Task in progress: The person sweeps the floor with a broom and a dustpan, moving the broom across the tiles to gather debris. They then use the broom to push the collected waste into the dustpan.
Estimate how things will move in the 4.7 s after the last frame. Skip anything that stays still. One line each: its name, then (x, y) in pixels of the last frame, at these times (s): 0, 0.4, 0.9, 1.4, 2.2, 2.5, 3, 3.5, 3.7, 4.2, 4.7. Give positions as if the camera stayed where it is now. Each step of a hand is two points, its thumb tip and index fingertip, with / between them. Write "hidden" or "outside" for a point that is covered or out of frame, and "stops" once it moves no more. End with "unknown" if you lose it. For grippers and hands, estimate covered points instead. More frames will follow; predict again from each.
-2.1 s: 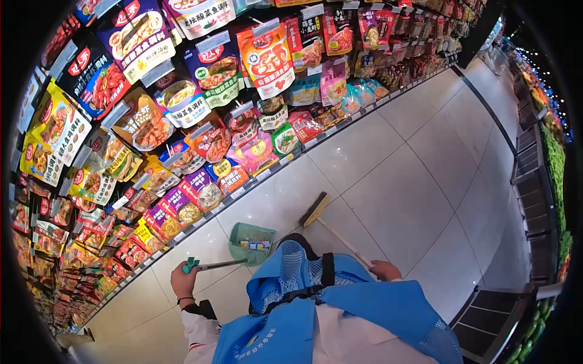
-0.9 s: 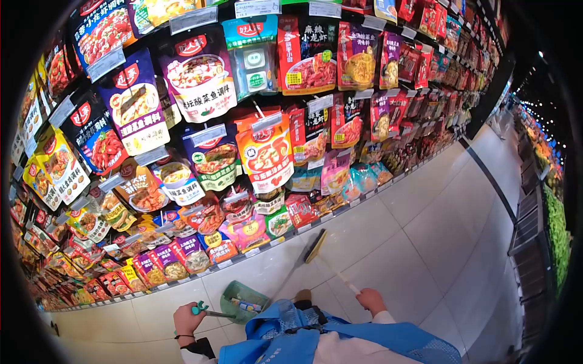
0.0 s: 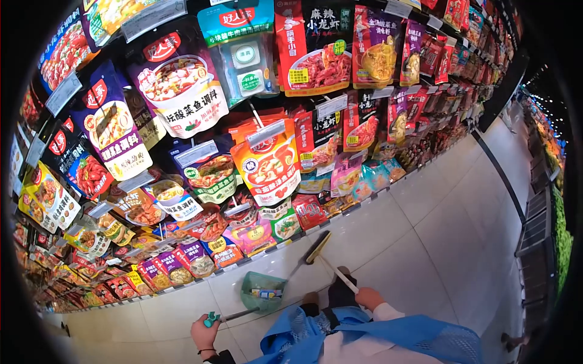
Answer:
long-handled broom with yellow head: (319, 248) (323, 240) (345, 241) (348, 234) (343, 235) (349, 237) (336, 246) (332, 261) (329, 262) (332, 256) (331, 250)
green long-handled dustpan: (262, 294) (271, 289) (298, 276) (315, 267) (315, 268) (317, 271) (312, 280) (304, 295) (300, 298) (304, 287) (308, 283)
left hand: (218, 322)/(211, 319) (231, 323)/(223, 320) (259, 311)/(249, 309) (274, 306)/(263, 304) (271, 305)/(259, 301) (267, 305)/(256, 301) (273, 305)/(260, 301) stops
right hand: (357, 295)/(360, 296) (369, 281)/(368, 282) (395, 252)/(396, 253) (399, 247)/(397, 246) (402, 261)/(403, 261) (407, 263)/(404, 259) (391, 302)/(391, 302) (376, 321)/(377, 323) (374, 323)/(376, 323) (386, 311)/(387, 311) (394, 298)/(392, 295)

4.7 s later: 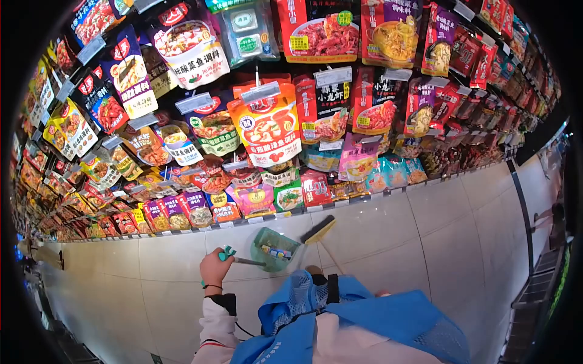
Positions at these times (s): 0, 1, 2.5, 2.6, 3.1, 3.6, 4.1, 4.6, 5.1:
long-handled broom with yellow head: (320, 231) (310, 236) (286, 245) (281, 244) (272, 239) (270, 236) (259, 239) (240, 249) (224, 264)
green long-handled dustpan: (274, 251) (240, 261) (176, 270) (172, 267) (157, 262) (154, 256) (148, 256) (137, 261) (139, 269)
left hand: (232, 258)/(223, 254) (190, 276)/(184, 270) (135, 284)/(135, 285) (133, 282)/(132, 283) (127, 272)/(126, 271) (123, 269)/(121, 268) (123, 269)/(121, 266) (123, 269)/(122, 267) (122, 274)/(121, 272)
right hand: (367, 302)/(368, 299) (340, 313)/(342, 310) (287, 322)/(290, 320) (279, 321)/(281, 318) (260, 309)/(262, 305) (253, 302)/(255, 298) (242, 303)/(244, 298) (224, 307)/(228, 302) (216, 319)/(221, 319)

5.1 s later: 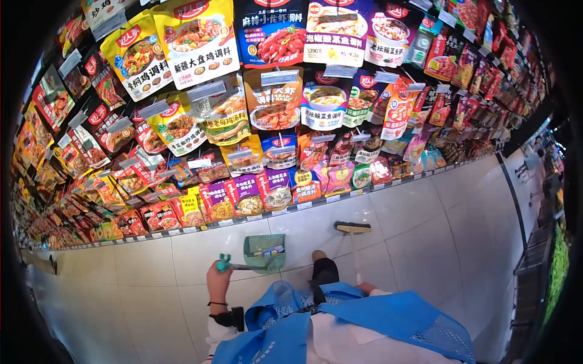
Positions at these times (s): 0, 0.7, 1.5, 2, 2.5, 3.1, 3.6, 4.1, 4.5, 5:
long-handled broom with yellow head: (353, 228) (336, 249) (316, 243) (308, 240) (270, 246) (247, 258) (200, 267) (125, 259) (115, 255) (122, 254)
green long-handled dustpan: (264, 253) (210, 274) (186, 260) (175, 252) (157, 254) (137, 261) (123, 267) (117, 276) (107, 284) (112, 284)
left hand: (230, 269)/(225, 266) (166, 274)/(164, 278) (157, 275)/(155, 278) (153, 272)/(152, 273) (142, 266)/(141, 264) (115, 270)/(115, 268) (104, 279)/(104, 277) (83, 295)/(82, 295) (79, 309)/(79, 310) (79, 306)/(79, 307)
right hand: (351, 289)/(350, 290) (324, 313)/(331, 315) (292, 306)/(291, 304) (277, 292)/(278, 291) (241, 301)/(243, 300) (221, 314)/(228, 318) (198, 327)/(201, 330) (161, 295)/(162, 294) (135, 256)/(137, 256) (146, 259)/(150, 260)

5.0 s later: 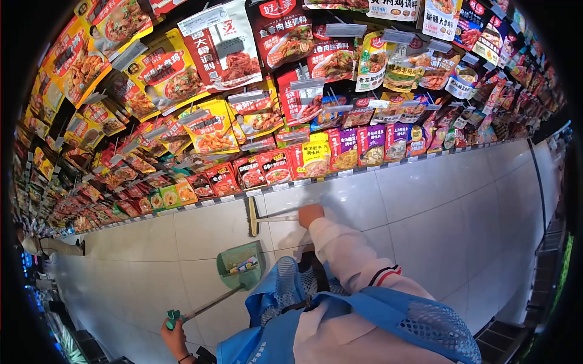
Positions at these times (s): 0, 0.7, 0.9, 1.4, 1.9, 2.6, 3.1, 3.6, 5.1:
long-handled broom with yellow head: (252, 217) (240, 224) (241, 221) (281, 213) (338, 210) (395, 201) (379, 209) (296, 233) (366, 225)
green long-handled dustpan: (240, 266) (242, 263) (239, 268) (243, 276) (258, 259) (292, 244) (298, 241) (290, 242) (298, 238)
left hand: (179, 320)/(177, 322) (183, 325)/(181, 328) (185, 330)/(184, 332) (192, 326)/(188, 325) (203, 305)/(199, 304) (243, 265)/(240, 255) (244, 258)/(242, 249) stops
right hand: (303, 217)/(305, 217) (293, 225)/(294, 225) (297, 227)/(299, 227) (358, 249)/(364, 247) (401, 274)/(403, 277) (434, 244)/(435, 245) (370, 261)/(371, 258) (358, 261)/(358, 252) (430, 258)/(431, 252)

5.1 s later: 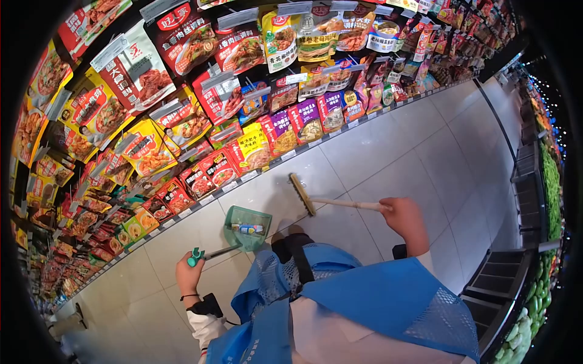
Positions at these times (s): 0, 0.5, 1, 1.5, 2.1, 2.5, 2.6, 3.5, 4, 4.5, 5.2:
long-handled broom with yellow head: (302, 195) (327, 180) (257, 221) (265, 197) (248, 245) (250, 240) (252, 239) (269, 221) (260, 218) (288, 201) (295, 199)
green long-handled dustpan: (247, 228) (244, 228) (242, 229) (240, 229) (238, 226) (237, 224) (238, 224) (236, 222) (235, 221) (237, 221) (248, 220)
right hand: (382, 210)/(381, 203) (331, 228)/(330, 228) (315, 234)/(313, 234) (335, 230)/(327, 226) (334, 260)/(322, 255) (337, 257)/(325, 253) (341, 257)/(330, 252) (350, 247)/(348, 240) (349, 229)/(344, 223) (357, 232)/(355, 229) (359, 228)/(361, 227)

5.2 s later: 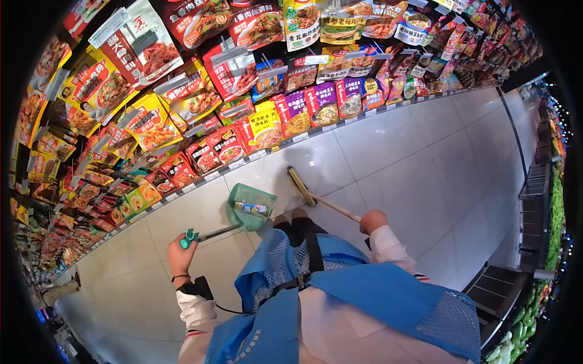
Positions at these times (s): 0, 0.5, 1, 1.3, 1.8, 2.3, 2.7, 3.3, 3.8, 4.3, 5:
long-handled broom with yellow head: (302, 187) (308, 191) (281, 193) (222, 216) (202, 259) (239, 236) (249, 241) (290, 213) (262, 266) (257, 269) (273, 250)
green long-handled dustpan: (251, 207) (257, 212) (230, 227) (190, 256) (162, 294) (171, 288) (203, 276) (235, 276) (233, 271) (232, 276) (217, 285)
left hand: (195, 241)/(189, 237) (196, 242)/(190, 236) (161, 282)/(160, 280) (138, 333)/(141, 335) (136, 363)/outside (141, 348)/(144, 349) (163, 318)/(157, 314) (191, 292)/(186, 284) (187, 290)/(182, 281) (187, 293)/(183, 285) (178, 305)/(175, 298)
right hand: (365, 227)/(367, 226) (368, 234)/(368, 233) (362, 254)/(357, 242) (313, 254)/(308, 243) (257, 266)/(260, 264) (321, 245)/(322, 244) (343, 260)/(344, 252) (310, 260)/(311, 259) (303, 311)/(307, 307) (333, 326)/(334, 322) (303, 302)/(305, 301)

